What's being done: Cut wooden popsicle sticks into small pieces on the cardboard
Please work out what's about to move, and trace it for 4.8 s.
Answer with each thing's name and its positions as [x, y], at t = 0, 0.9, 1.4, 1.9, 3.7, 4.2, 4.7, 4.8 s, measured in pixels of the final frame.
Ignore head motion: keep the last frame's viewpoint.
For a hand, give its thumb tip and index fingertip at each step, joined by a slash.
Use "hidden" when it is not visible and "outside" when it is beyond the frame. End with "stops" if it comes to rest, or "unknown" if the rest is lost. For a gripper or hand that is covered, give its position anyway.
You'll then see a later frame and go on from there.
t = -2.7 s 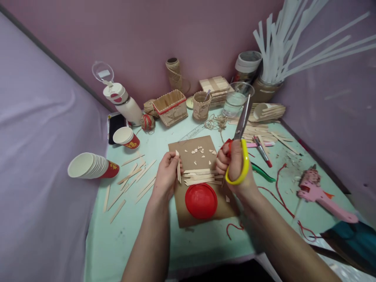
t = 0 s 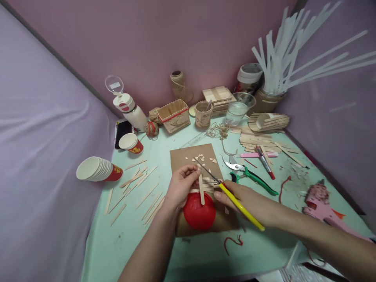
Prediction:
yellow and red scissors: [223, 188] [215, 184] [214, 184] [211, 183] [353, 194] [356, 198] [291, 189] [277, 190]
wooden popsicle stick: [201, 188] [199, 187] [200, 190] [196, 190] [270, 152] [268, 155] [200, 157] [198, 159]
left hand: [203, 170]/[199, 170] [200, 170]/[197, 171] [201, 171]/[198, 173] [200, 173]/[196, 175] [269, 167]/[272, 172] [265, 169]/[264, 172] [203, 160]/[204, 162] [201, 162]/[202, 164]
right hand: [212, 195]/[222, 200] [206, 195]/[213, 194] [205, 196]/[211, 196] [200, 186]/[207, 200] [321, 195]/[339, 215] [326, 195]/[334, 215] [271, 194]/[281, 207] [259, 195]/[269, 207]

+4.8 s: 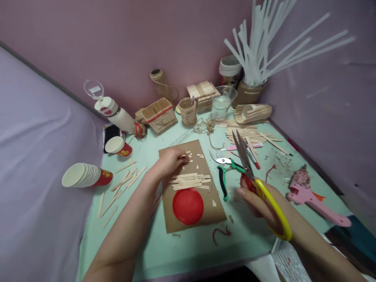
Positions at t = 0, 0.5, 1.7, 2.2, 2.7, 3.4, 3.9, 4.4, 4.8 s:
yellow and red scissors: [254, 180] [208, 172] [204, 166] [198, 187] [194, 185] [193, 184] [192, 182] [192, 181] [206, 156]
wooden popsicle stick: [184, 157] [165, 175] [180, 187] [181, 188] [180, 188] [181, 191] [182, 190] [181, 188] [175, 184]
left hand: [187, 159]/[189, 161] [145, 160]/[157, 162] [185, 173]/[184, 176] [183, 169]/[182, 173] [182, 169]/[182, 173] [183, 171]/[183, 176] [184, 172]/[182, 177] [184, 172]/[182, 178] [179, 168]/[179, 171]
right hand: [236, 187]/[248, 197] [189, 185]/[203, 186] [193, 186]/[201, 178] [189, 205]/[194, 199] [183, 203]/[192, 203] [181, 188]/[192, 203] unknown

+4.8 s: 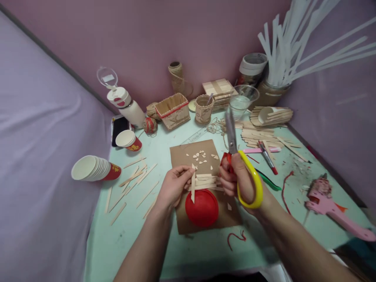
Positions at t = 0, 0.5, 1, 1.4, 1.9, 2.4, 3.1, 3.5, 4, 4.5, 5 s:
yellow and red scissors: [236, 157] [249, 155] [242, 158] [240, 157] [240, 156] [241, 157] [240, 158] [239, 157] [241, 157] [223, 162] [222, 171]
wooden popsicle stick: [193, 184] [153, 208] [153, 208] hidden hidden hidden hidden hidden hidden hidden hidden
wooden popsicle stick: [148, 194] [148, 194] [148, 194] [154, 189] [154, 205] [154, 205] [154, 205] [154, 205] [154, 205] hidden hidden
wooden popsicle stick: hidden hidden hidden hidden hidden hidden hidden hidden [129, 184] [188, 171] [190, 201]
left hand: [199, 168]/[196, 171] [144, 198]/[146, 195] [125, 195]/[127, 192] [154, 188]/[153, 190] [153, 179]/[154, 177] [148, 186]/[149, 186] [108, 188]/[112, 185] [130, 190]/[133, 187] [125, 186]/[129, 185] [189, 169]/[185, 173] [191, 182]/[197, 192]
right hand: [231, 152]/[229, 171] [251, 147]/[237, 162] [243, 149]/[235, 167] [236, 150]/[233, 169] [236, 152]/[232, 168] [232, 153]/[232, 169] [234, 151]/[232, 170] [233, 152]/[231, 168] [233, 151]/[232, 169] [204, 175]/[215, 173] [211, 188]/[218, 185]

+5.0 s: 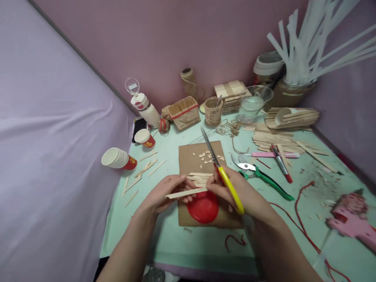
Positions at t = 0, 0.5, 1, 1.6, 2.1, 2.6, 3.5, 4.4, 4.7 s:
yellow and red scissors: [220, 169] [238, 170] [218, 178] [215, 177] [215, 177] [213, 175] [213, 176] [216, 178] [216, 179]
wooden popsicle stick: [187, 193] [196, 177] [201, 180] [200, 183] [201, 186] [201, 187] [202, 187] [205, 187] [206, 187]
left hand: [189, 176]/[195, 187] [202, 164]/[199, 166] [203, 162]/[202, 164] [203, 165]/[202, 167] [204, 166]/[202, 169] [205, 167]/[202, 171] [206, 167]/[202, 171] [207, 168]/[204, 172] [207, 170]/[205, 173]
right hand: [208, 184]/[215, 182] [218, 185]/[233, 183] [210, 192]/[216, 191] [209, 193]/[214, 190] [205, 188]/[210, 197] [204, 180]/[213, 197] [202, 180]/[208, 200] [205, 184]/[210, 199] [204, 184]/[209, 200]

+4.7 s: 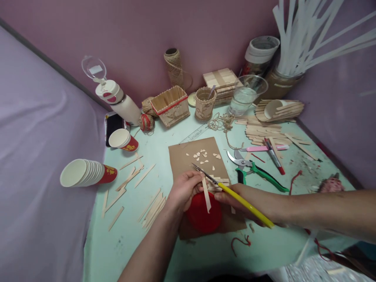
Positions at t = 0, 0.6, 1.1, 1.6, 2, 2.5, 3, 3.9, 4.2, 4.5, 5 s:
yellow and red scissors: [222, 186] [224, 186] [266, 160] [243, 159] [243, 165] [241, 165] [241, 163] [246, 166] [242, 196] [247, 204] [229, 193]
wooden popsicle stick: [206, 193] [206, 196] [192, 182] [178, 190] [155, 205] [150, 211] [150, 211] [150, 211] hidden hidden hidden
wooden popsicle stick: hidden hidden hidden hidden hidden [123, 189] [128, 184] [126, 176] [184, 176] [210, 189] [208, 191]
left hand: [206, 174]/[205, 177] [207, 175]/[205, 178] [193, 167]/[188, 168] [173, 176]/[172, 175] [152, 203]/[157, 199] [113, 203]/[117, 192] [127, 189]/[131, 182] [124, 163]/[121, 163] [187, 164]/[183, 160] [213, 174]/[205, 171] [211, 175]/[203, 173]
right hand: [211, 197]/[216, 211] [211, 190]/[230, 206] [259, 154]/[254, 175] [218, 163]/[233, 175] [219, 171]/[237, 179] [219, 171]/[239, 181] [219, 171]/[236, 179] [223, 170]/[236, 180] [231, 205]/[237, 214] [236, 220]/[248, 219] [224, 213]/[229, 204]

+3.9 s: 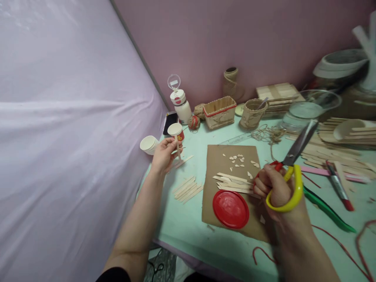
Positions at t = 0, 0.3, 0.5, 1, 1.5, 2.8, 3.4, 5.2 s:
yellow and red scissors: [288, 166] [276, 189] [281, 203] [263, 190] [260, 188] [255, 184] [253, 179] hidden
wooden popsicle stick: [179, 150] [221, 162] [243, 180] [241, 181] [240, 184] [236, 185] [232, 183] [185, 180]
left hand: [180, 140]/[177, 141] [227, 152]/[223, 150] [250, 167]/[241, 165] [248, 167]/[238, 167] [247, 168]/[239, 169] [244, 169]/[236, 171] [238, 170]/[234, 171] [191, 195]/[184, 177]
right hand: [261, 163]/[274, 180] [262, 190]/[267, 205] [265, 209]/[279, 217] [253, 202]/[260, 199] [251, 199]/[250, 196] [242, 186]/[244, 200] [241, 183]/[254, 199] unknown

